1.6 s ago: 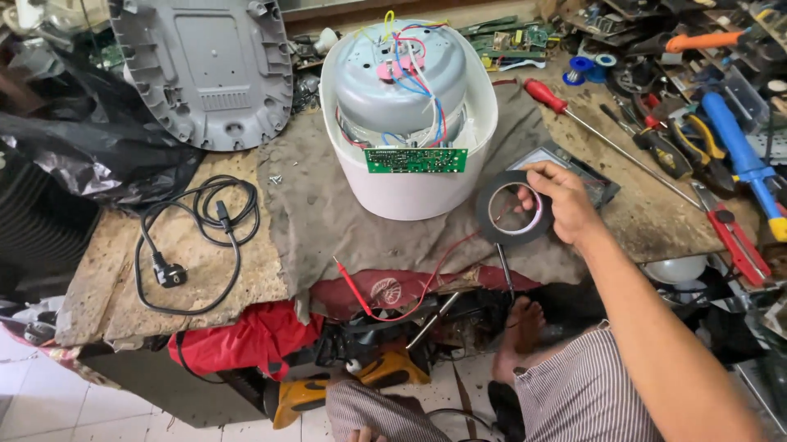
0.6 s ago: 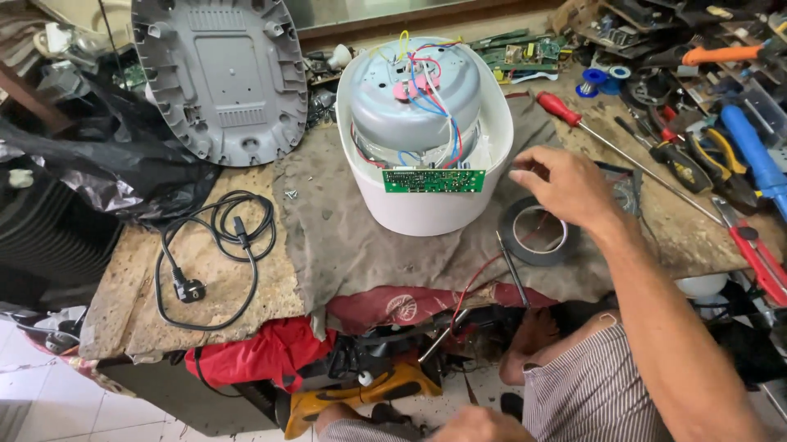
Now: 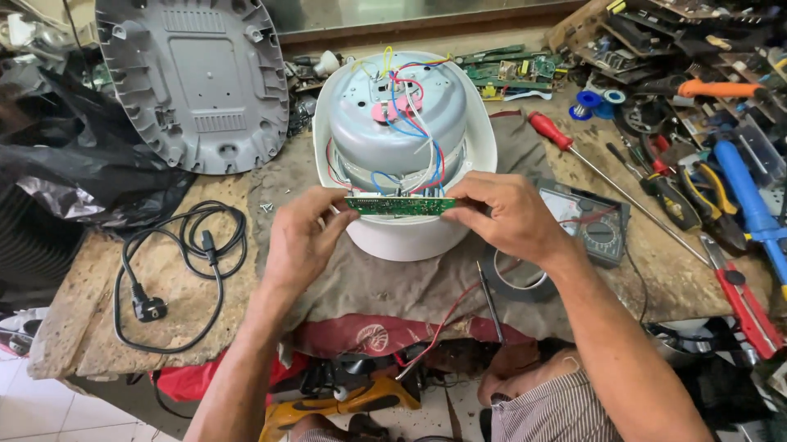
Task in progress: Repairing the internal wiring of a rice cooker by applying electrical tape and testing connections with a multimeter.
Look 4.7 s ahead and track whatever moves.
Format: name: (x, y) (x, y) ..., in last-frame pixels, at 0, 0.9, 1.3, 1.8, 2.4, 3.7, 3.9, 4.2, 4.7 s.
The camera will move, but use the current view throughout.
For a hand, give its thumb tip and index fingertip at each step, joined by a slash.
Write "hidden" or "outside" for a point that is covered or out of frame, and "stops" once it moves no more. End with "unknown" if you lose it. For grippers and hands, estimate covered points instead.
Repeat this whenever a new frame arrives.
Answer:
roll of black tape: (521, 270) (521, 270) (521, 270) (518, 270) (540, 302) (448, 279) (445, 273) (455, 279) (470, 267)
green circuit board with wires: (401, 206) (333, 175) (338, 189) (345, 204) stops
left hand: (355, 211)/(352, 194) (326, 185)/(329, 133) (326, 196)/(325, 148) (331, 202)/(324, 161) (311, 258)/(295, 240) (435, 282)/(432, 266) (433, 280)/(432, 266) (439, 294)/(431, 268) (440, 288)/(438, 264)
right hand: (444, 208)/(442, 204) (439, 173)/(428, 178) (479, 165)/(464, 160) (526, 251)/(528, 234) (534, 280)/(526, 268) (472, 299)/(472, 268) (469, 293)/(467, 266) (479, 279)/(483, 242) (491, 259)/(494, 231)

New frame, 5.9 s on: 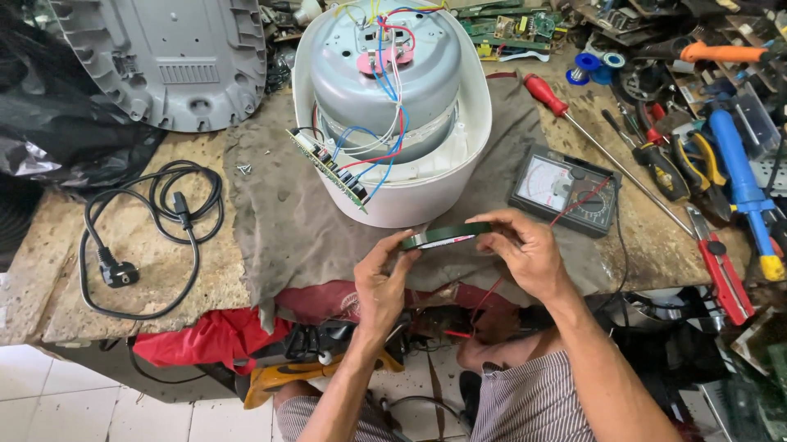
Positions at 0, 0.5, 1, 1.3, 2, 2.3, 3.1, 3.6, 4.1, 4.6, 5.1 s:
roll of black tape: (445, 236) (449, 239) (442, 241) (444, 238) (444, 234) (444, 232) (443, 234) (440, 247) stops
red utility knife: (722, 270) (722, 270) (722, 270) (722, 270) (722, 270) (722, 270) (722, 270) (722, 270) (722, 270) (714, 257) (634, 291)
left hand: (417, 252)/(411, 233) (419, 252)/(413, 231) (421, 252)/(416, 231) (419, 252)/(415, 233) (421, 251)/(413, 227) (419, 252)/(408, 224) (440, 269)/(433, 252) (461, 285)/(449, 265) (429, 266)/(432, 251) (425, 263)/(426, 238) (431, 253)/(433, 234)
right hand: (479, 232)/(474, 217) (477, 235)/(472, 221) (472, 237)/(467, 223) (471, 237)/(468, 217) (474, 236)/(480, 204) (479, 229)/(477, 213) (451, 243)/(458, 226) (465, 253)/(468, 253) (607, 239)/(614, 226) (705, 267)/(728, 265) (621, 267)/(603, 233)

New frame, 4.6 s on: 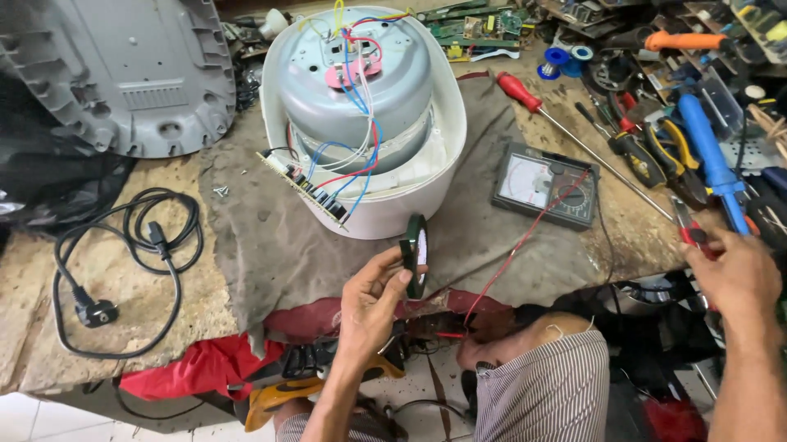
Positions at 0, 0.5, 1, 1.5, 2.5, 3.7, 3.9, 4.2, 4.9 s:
roll of black tape: (416, 255) (419, 252) (425, 241) (425, 246) (429, 243) (437, 234) (435, 235) (425, 252) (470, 244)
red utility knife: (692, 238) (616, 283) (467, 277) (465, 282) (460, 283) (494, 232) (498, 234) (503, 238) (517, 247)
left hand: (408, 273)/(408, 248) (413, 262)/(414, 242) (417, 257)/(425, 236) (409, 266)/(427, 248) (430, 294)/(425, 289) (426, 270)/(416, 261) (424, 265)/(416, 255) (420, 270)/(413, 255) (443, 252)/(446, 233)
right hand: (685, 248)/(706, 244) (602, 260)/(582, 227) (452, 285)/(432, 239) (448, 288)/(422, 252) (457, 287)/(423, 243) (485, 241)/(483, 205) (463, 224)/(450, 215) (423, 242)/(417, 251) (459, 140)/(457, 138)

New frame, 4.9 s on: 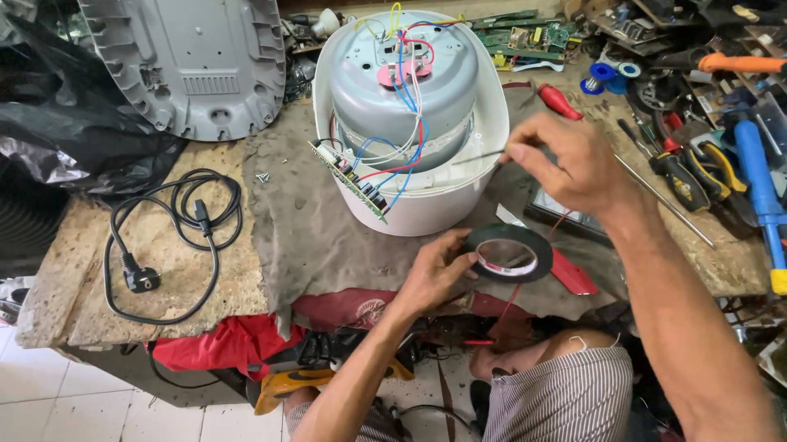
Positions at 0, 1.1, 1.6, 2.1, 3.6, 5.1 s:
green circuit board with wires: (349, 180) (350, 185) (326, 167) (307, 144) stops
cut strip of dark tape: (477, 157) (443, 147) (436, 147) (437, 154) (425, 154) (423, 153)
left hand: (479, 258)/(484, 240) (435, 231)/(438, 199) (402, 202)/(409, 176) (412, 173)/(415, 187) (401, 162)/(398, 174) (403, 159)/(415, 172)
right hand: (511, 148)/(509, 146) (445, 153)/(449, 140) (449, 142)/(449, 131) (455, 143)/(451, 134) (447, 142)/(444, 147) (435, 144)/(444, 142)

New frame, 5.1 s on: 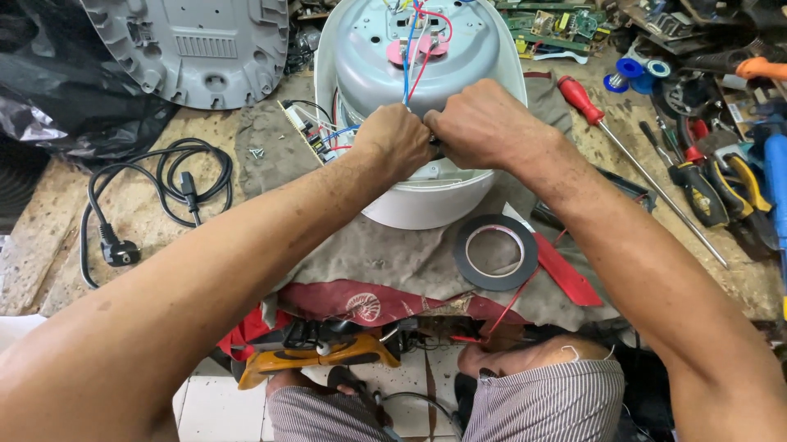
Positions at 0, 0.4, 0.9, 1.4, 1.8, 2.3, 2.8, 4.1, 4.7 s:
left hand: (411, 145)/(422, 160) (411, 146)/(417, 162) (412, 137)/(408, 150) (409, 146)/(409, 161) (411, 141)/(416, 157) (414, 137)/(443, 147) (413, 136)/(421, 146) (437, 130)/(436, 133) (428, 124)/(437, 130)
right hand: (447, 132)/(458, 130) (465, 125)/(467, 122) (458, 129)/(463, 130) (458, 128)/(461, 131) (459, 129)/(461, 131) (455, 125)/(461, 128) (457, 148)/(458, 19) (446, 143)/(451, 25) (456, 113)/(453, 26)

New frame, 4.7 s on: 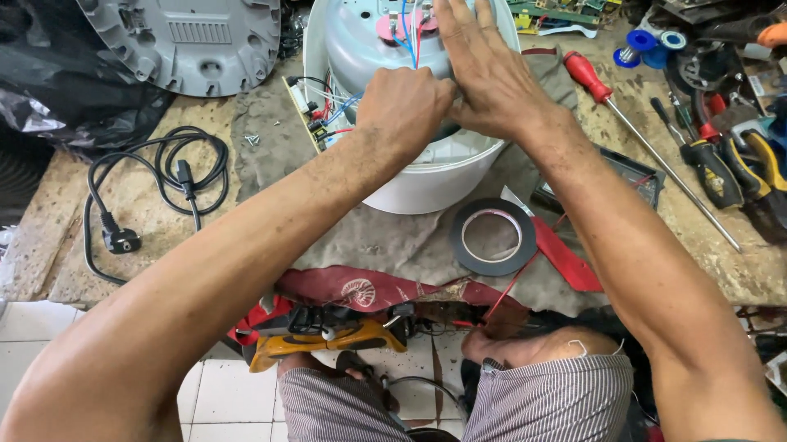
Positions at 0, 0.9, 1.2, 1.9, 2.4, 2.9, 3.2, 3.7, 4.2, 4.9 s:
cut strip of dark tape: hidden (429, 126) (428, 124) (425, 120) (425, 120) (425, 120) (425, 120) (425, 120) (435, 111) (428, 109)
left hand: (419, 105)/(429, 111) (404, 96)/(417, 69) (401, 92)/(422, 48) (401, 91)/(425, 48) (402, 97)/(421, 48) (403, 100)/(422, 47) (408, 100)/(423, 47) (396, 101)/(423, 48) (401, 93)/(416, 59) (407, 104)/(422, 47)
right hand: (447, 93)/outside (434, 112)/(431, 6) (434, 111)/(434, 14) (425, 104)/(434, 9) (427, 108)/(429, 9) (432, 114)/(431, 7) (431, 116)/(431, 5) (443, 134)/outside (440, 124)/(469, 115) (432, 116)/(447, 21)

